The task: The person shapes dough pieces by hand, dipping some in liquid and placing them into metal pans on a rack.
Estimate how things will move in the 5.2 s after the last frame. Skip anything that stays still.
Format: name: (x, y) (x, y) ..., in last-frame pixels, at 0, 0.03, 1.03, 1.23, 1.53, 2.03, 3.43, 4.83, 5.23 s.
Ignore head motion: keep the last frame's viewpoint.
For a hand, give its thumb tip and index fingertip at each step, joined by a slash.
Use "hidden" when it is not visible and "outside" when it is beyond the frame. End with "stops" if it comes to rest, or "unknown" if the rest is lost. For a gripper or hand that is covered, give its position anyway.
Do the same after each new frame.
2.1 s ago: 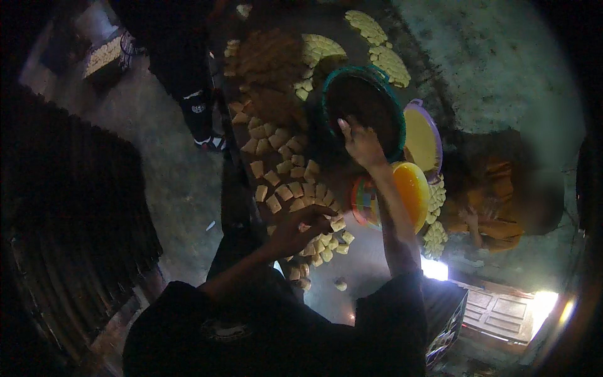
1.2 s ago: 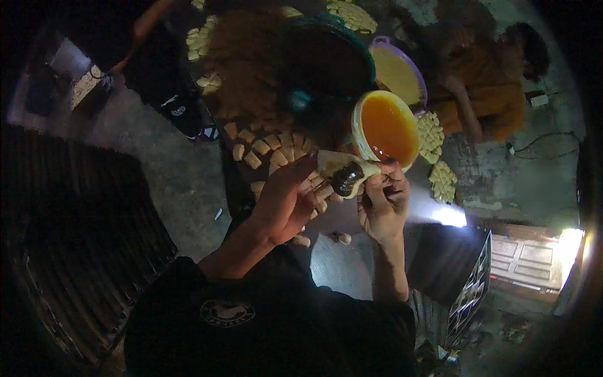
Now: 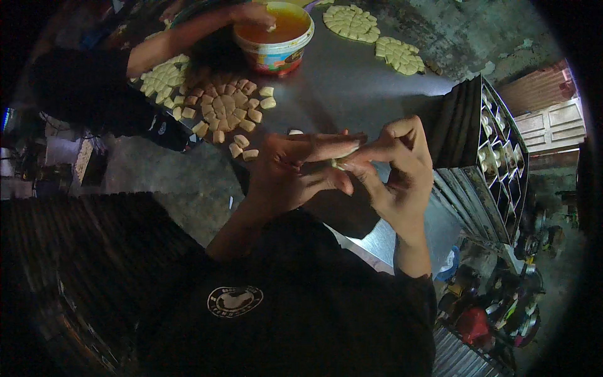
dough piece with dark filling: (336, 164) (339, 163) (301, 124) stops
dough piece with orange filling: (296, 133) (296, 133) (296, 133) (296, 133) (220, 104) (315, 120) (215, 14) (340, 106) (381, 169)
left hand: (346, 161)/(350, 141) (344, 158)/(348, 138) (270, 95)/(274, 95) (252, 98)/(253, 96) (245, 134)/(247, 126) (306, 154)/(303, 141) (203, 73)/(205, 67) (341, 138)/(342, 109) (349, 133)/(365, 137)
right hand: (352, 161)/(360, 153) (351, 159)/(361, 148) (308, 130)/(310, 120) (307, 135)/(305, 125) (257, 166)/(251, 158) (318, 153)/(322, 138) (255, 15)/(252, 18) (351, 137)/(354, 118) (362, 183)/(370, 169)

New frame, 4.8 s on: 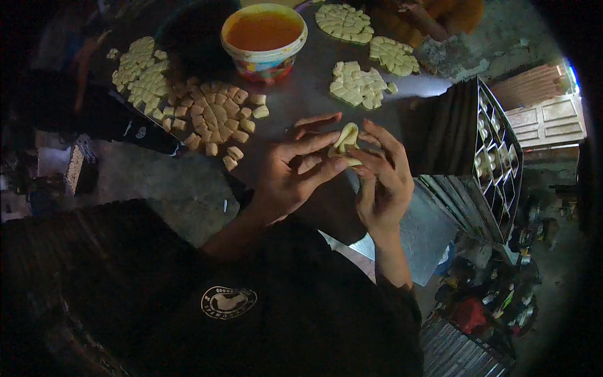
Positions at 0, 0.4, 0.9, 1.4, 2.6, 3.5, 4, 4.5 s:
dough piece with orange filling: (346, 144) (367, 191) (356, 210) (305, 129) hidden (304, 148) stops
dough piece with pale yellow filling: (257, 99) (257, 99) (257, 99) (257, 99) (257, 99) (405, 207) (298, 87) (200, 14)
left hand: (342, 164)/(342, 132) (351, 162)/(366, 161) (354, 190)/(363, 181) (302, 114)/(318, 115) (241, 169)/(244, 155) (301, 154)/(311, 140) (275, 170)/(317, 139) (198, 37)/(203, 27)
right hand: (352, 161)/(356, 144) (363, 209)/(371, 198) (363, 207)/(368, 203) (295, 151)/(311, 110) (289, 113)/(285, 104) (396, 206)/(404, 195) (298, 122)/(316, 92) (225, 12)/(229, 1)

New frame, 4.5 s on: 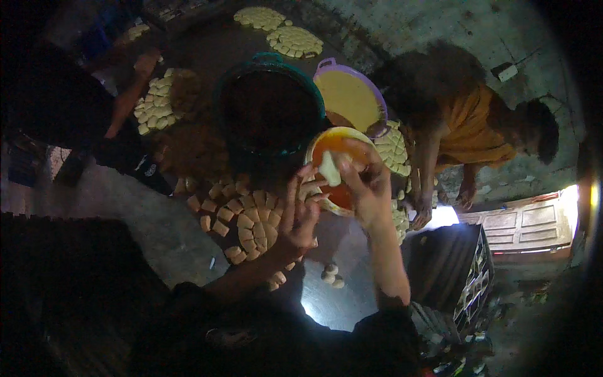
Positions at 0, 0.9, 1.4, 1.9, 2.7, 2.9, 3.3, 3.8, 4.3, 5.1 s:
small round filled dough ball: (328, 277) (328, 277) (328, 277) (328, 277) (328, 277) (328, 277) (328, 277) (328, 271) (380, 297) (450, 324)
dough piece with dark filling: (332, 269) (332, 269) (332, 269) (332, 269) (332, 269) (332, 269) (332, 269) (332, 268) (386, 295) (458, 322)
dough piece with orange filling: (337, 282) (337, 282) (337, 282) (337, 282) (337, 282) (337, 282) (337, 282) (338, 277) (388, 304) (455, 332)
dough piece with pale yellow filling: (329, 169) (324, 142) (390, 280) (411, 350) (387, 357) (369, 342) (341, 292) (333, 282) (381, 307) (448, 333)
left hand: (316, 201)/(310, 165) (294, 176)/(304, 163) (365, 273)/(375, 253) (408, 341)/(415, 333) (388, 349)/(389, 343) (367, 341)/(370, 333) (334, 297)/(336, 286) (318, 281)/(341, 263) (321, 277)/(334, 253) (346, 291)/(348, 279)
right hand: (344, 163)/(347, 142) (351, 129)/(342, 118) (391, 294)/(401, 273) (404, 355)/(410, 353) (380, 367)/(400, 357) (362, 350)/(381, 339) (342, 295)/(347, 287) (337, 287)/(347, 263) (335, 279)/(334, 263) (470, 323)/(458, 316)

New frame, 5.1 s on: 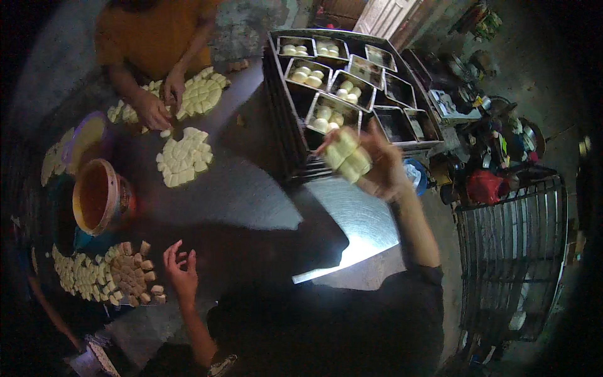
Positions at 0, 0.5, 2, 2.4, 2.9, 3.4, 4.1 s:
small round filled dough ball: (335, 158) (384, 128) hidden hidden hidden hidden hidden
dough piece with dark filling: (346, 141) (380, 118) hidden hidden hidden hidden hidden
dough piece with orange filling: (360, 158) (387, 121) hidden hidden hidden hidden hidden
dough piece with pale yellow filling: (351, 171) (391, 131) hidden hidden hidden hidden hidden
dough piece with orange filling: (144, 248) (144, 248) hidden (96, 260) (105, 208) (106, 249) (198, 249)
left hand: (191, 252)/(181, 242) (194, 262)/(182, 251) (95, 307)/(86, 291) (93, 267)/(86, 251) (107, 266)/(100, 255) (113, 270)/(112, 257) (195, 276)/(179, 252)
right hand: (369, 120)/(327, 137) (385, 101)/(378, 95) (89, 293)/(81, 262) (83, 260)/(77, 240) (83, 209)/(98, 202) (87, 246)/(84, 233) (194, 274)/(186, 265)

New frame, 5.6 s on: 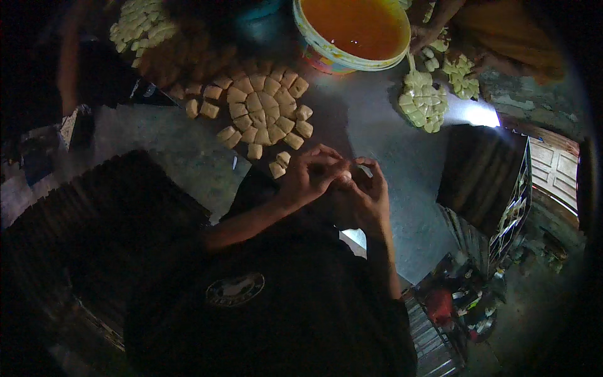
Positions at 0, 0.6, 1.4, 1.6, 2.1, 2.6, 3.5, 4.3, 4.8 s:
dough piece with orange filling: (343, 176) hidden hidden hidden (334, 163) stops
dough piece with dark filling: (303, 112) (304, 119) (410, 249) (367, 169) outside outside (382, 195) (405, 274) (351, 219)
left hand: (344, 163)/(342, 152) (298, 141)/(302, 116) (390, 290)/(407, 253) (355, 294)/(373, 262) (238, 87)/(230, 65) (215, 73)/(221, 64) (376, 218)/(376, 173) (402, 269)/(412, 263) (351, 216)/(355, 213)
right hand: (345, 178)/(356, 162) (304, 122)/(311, 107) (393, 246)/(404, 231) (352, 242)/(372, 194) (232, 2)/outside outside (381, 209)/(385, 202) (413, 278)/(430, 272) (335, 230)/(361, 212)

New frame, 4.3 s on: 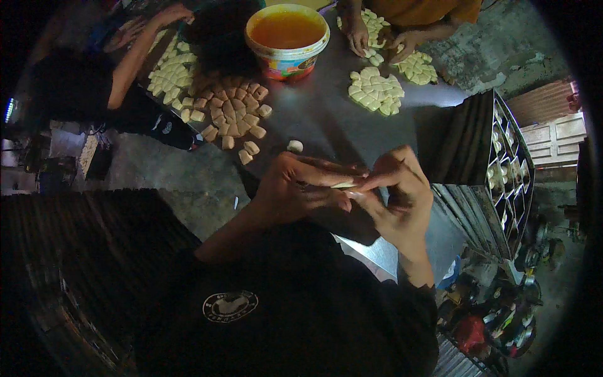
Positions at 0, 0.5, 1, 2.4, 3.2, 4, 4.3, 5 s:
dough piece with dark filling: (343, 186) (294, 164) (304, 141) hidden (300, 137) (300, 137) (300, 137) hidden
dough piece with pale yellow filling: (257, 132) (257, 132) (257, 132) hidden (286, 4) (221, 0) (264, 32) (397, 179)
left hand: (340, 183)/(352, 178) (293, 161)/(302, 166) (265, 143)/(270, 146) (304, 170)/(321, 137) (235, 55)/(241, 51) (221, 33)/(233, 28) (244, 39)/(270, 39) (383, 153)/(389, 149)
right hand: (356, 190)/(371, 173) (282, 181)/(298, 151) (312, 144)/(312, 137) (301, 128)/(319, 88) (288, 12)/(287, 4) outside (292, 46)/(293, 31) (386, 196)/(396, 182)

